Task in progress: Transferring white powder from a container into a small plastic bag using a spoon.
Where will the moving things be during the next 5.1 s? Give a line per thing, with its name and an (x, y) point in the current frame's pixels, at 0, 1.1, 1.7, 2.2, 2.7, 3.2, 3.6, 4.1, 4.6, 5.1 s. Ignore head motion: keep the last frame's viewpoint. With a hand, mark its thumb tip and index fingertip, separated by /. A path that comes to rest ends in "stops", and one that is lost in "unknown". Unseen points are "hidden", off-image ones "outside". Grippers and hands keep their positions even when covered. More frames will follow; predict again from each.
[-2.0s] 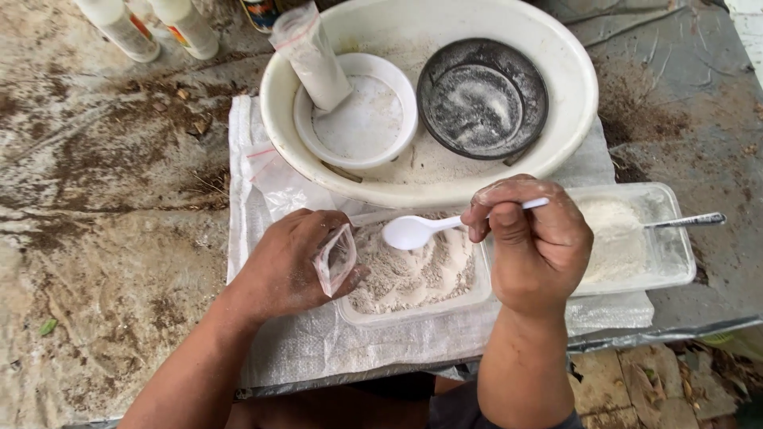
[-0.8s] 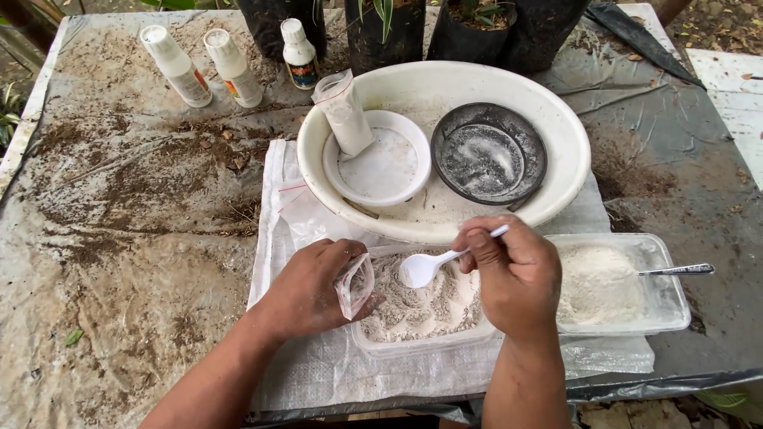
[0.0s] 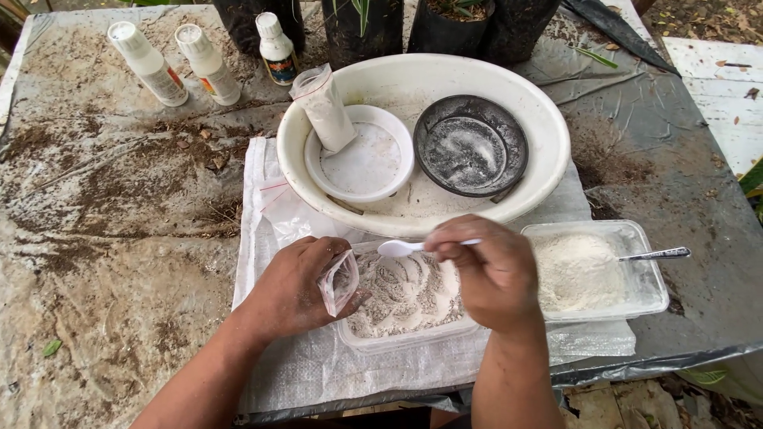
white plastic spoon: (417, 247) (444, 245) (391, 266) (435, 255) (417, 252) (420, 251) (416, 256) (426, 252) (412, 253) (422, 253)
right hand: (442, 243)/(430, 243) (464, 221)/(456, 222) (411, 271)/(403, 264) (484, 244)/(462, 240) (427, 236)/(418, 240) (434, 231)/(422, 234) (473, 235)/(456, 234) (461, 236)/(442, 235) (422, 235)/(414, 237) (479, 226)/(461, 224)

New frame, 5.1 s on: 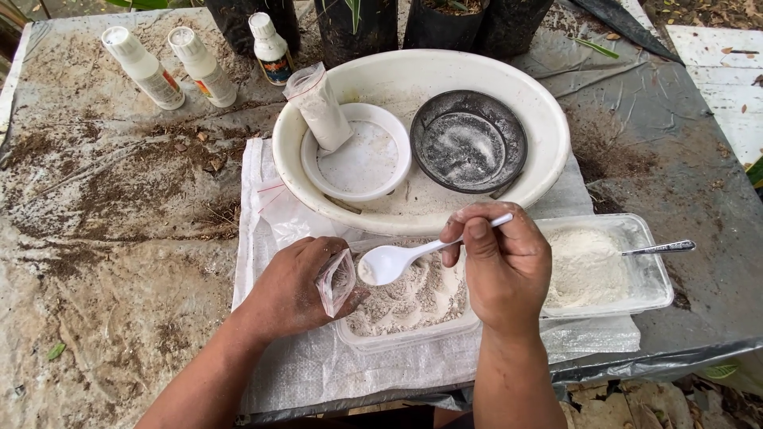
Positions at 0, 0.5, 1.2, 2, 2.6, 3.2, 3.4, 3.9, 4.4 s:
white plastic spoon: (417, 251) (423, 251) (402, 251) (400, 260) (406, 252) (423, 244) (414, 252) (409, 244) (420, 241)
right hand: (475, 224)/(456, 221) (471, 241)/(452, 239) (410, 235)/(404, 234) (440, 261)/(424, 260) (415, 245)/(406, 240) (448, 219)/(436, 218) (475, 227)/(453, 225) (421, 233)/(413, 231) (453, 216)/(439, 216)

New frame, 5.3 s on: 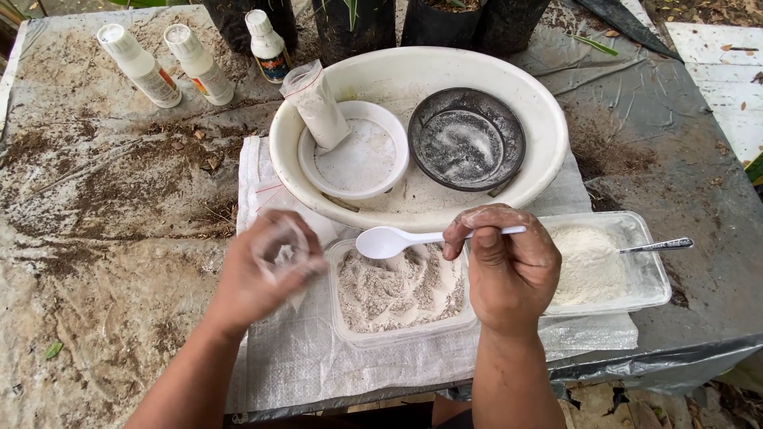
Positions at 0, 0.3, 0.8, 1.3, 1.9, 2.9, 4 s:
white plastic spoon: (422, 238) (417, 239) (407, 249) (428, 242) (363, 270) (401, 250) (410, 254)
small open clear zip bag: (284, 256) (284, 247) (326, 272) stops
left hand: (319, 264)/(313, 244) (322, 260)/(301, 236) (351, 286)/(343, 249) (346, 289)/(338, 253) (348, 297)/(338, 256) (348, 288)/(338, 253) (349, 298)/(337, 256)
right hand: (485, 232)/(468, 224) (434, 228)/(432, 228) (411, 235)/(403, 237) (461, 212)/(446, 213) (390, 279)/(377, 279) (408, 234)/(402, 234) (463, 251)/(442, 248)

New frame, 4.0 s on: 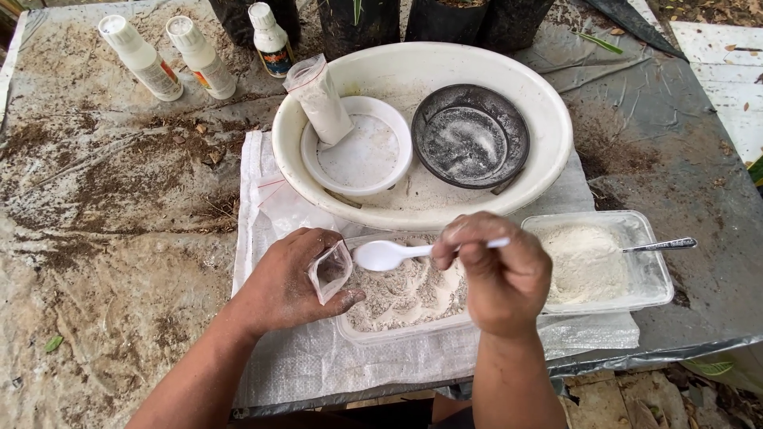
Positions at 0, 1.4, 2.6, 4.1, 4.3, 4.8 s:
white plastic spoon: (415, 251) (430, 242) (412, 244) stops
right hand: (468, 250)/(447, 246) (483, 210)/(465, 209) (421, 229)/(411, 228) (436, 225)/(424, 226) (425, 226)/(416, 224) (421, 226)/(413, 226)

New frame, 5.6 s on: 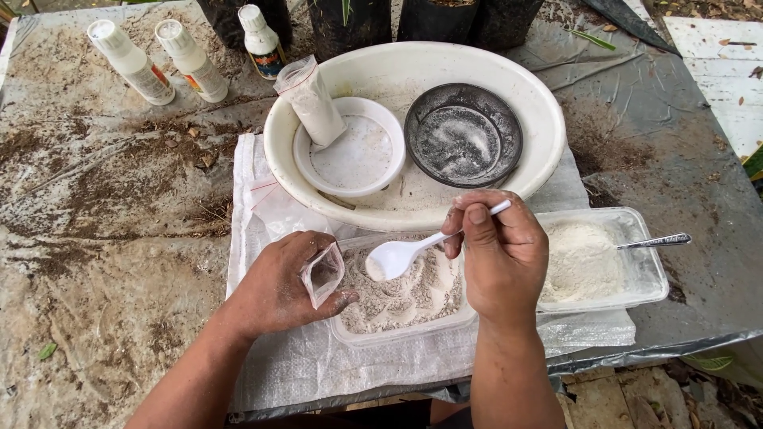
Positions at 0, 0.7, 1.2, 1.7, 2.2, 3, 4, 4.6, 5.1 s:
white plastic spoon: (422, 244) (413, 247) (411, 245) (419, 241) (379, 254) (415, 246) (410, 250) (374, 255) (406, 248)
right hand: (477, 207)/(459, 206) (432, 227)/(421, 225) (420, 224)/(407, 223) (437, 216)/(422, 215) (420, 250)/(401, 251) (418, 227)/(408, 228) (414, 228)/(404, 230) (402, 259)/(388, 256) (411, 230)/(402, 226)

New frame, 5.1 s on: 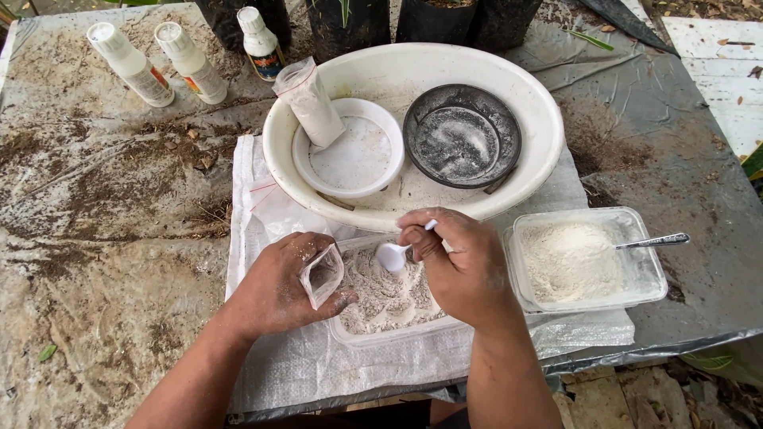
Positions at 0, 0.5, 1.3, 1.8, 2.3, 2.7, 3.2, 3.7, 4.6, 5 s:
white plastic spoon: (404, 248) (410, 243) (367, 259) (398, 249) (401, 249) (414, 242) (379, 253) (405, 245) (418, 242) (364, 261)
right hand: (410, 230)/(400, 226) (419, 225)/(407, 223) (399, 261)/(384, 260) (411, 238)/(398, 234) (409, 229)/(400, 229) (465, 208)/(447, 207) (422, 256)/(404, 253) (411, 230)/(403, 230) (461, 201)/(444, 204) (409, 262)/(387, 262)

